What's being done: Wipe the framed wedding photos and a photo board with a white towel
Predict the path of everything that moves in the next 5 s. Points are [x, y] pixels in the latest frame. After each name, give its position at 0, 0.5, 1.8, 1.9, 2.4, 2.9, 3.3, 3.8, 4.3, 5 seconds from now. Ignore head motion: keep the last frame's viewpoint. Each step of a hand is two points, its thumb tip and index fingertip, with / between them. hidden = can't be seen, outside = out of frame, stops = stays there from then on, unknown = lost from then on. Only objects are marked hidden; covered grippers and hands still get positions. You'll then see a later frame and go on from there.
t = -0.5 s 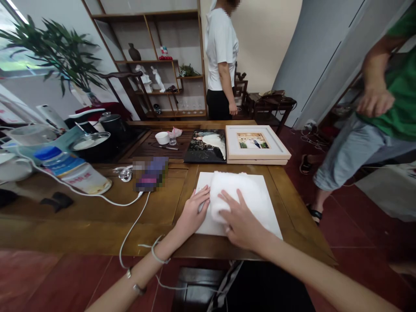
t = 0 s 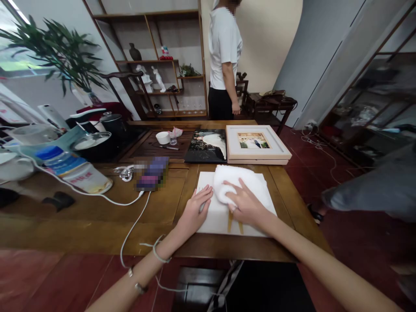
white towel: [239, 185] [241, 218] [222, 179] [222, 178] [273, 202] [261, 185] [268, 205] [259, 187] [244, 221] [243, 218]
right hand: [230, 205]/[223, 201] [226, 252]/[219, 243] [211, 184]/[207, 185] [212, 180]/[208, 181] [271, 220]/[264, 221] [257, 188]/[256, 195] [265, 224]/[258, 227] [249, 187]/[249, 195] [242, 253]/[233, 250] [231, 253]/[225, 247]

